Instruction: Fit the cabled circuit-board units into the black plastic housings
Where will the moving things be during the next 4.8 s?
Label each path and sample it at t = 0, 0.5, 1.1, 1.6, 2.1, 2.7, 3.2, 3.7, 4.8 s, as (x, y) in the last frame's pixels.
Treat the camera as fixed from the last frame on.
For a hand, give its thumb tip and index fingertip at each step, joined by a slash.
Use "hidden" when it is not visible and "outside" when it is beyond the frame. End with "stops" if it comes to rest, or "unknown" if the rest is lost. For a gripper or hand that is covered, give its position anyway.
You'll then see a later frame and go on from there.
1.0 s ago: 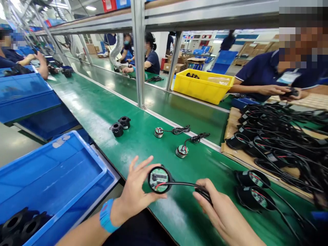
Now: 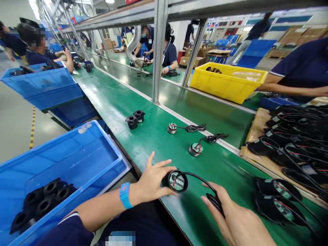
black housing with cabled circuit board fitted: (177, 181) (177, 182) (179, 183) (201, 180) (227, 195) (271, 220) stops
round circuit-board unit with black cable: (196, 149) (196, 149) (196, 149) (196, 149) (196, 149) (196, 149) (177, 166) (179, 168) (194, 169)
black plastic housing: (132, 122) (132, 122) (132, 122) (132, 122) (132, 122) (132, 122) (132, 122) (132, 122) (171, 169)
left hand: (181, 197)/(176, 168) (179, 195)/(177, 169) (181, 202)/(179, 171) (177, 202)/(176, 163) (182, 192)/(180, 161) (173, 173)/(173, 151) (172, 171)/(174, 160) (169, 164)/(165, 143) (165, 157)/(171, 167)
right hand: (211, 200)/(207, 186) (212, 198)/(210, 184) (171, 193)/(179, 166) (197, 178)/(211, 174) (226, 178)/(235, 169) (185, 171)/(189, 163) (169, 168)/(179, 160) (171, 170)/(178, 161) (198, 178)/(199, 161)

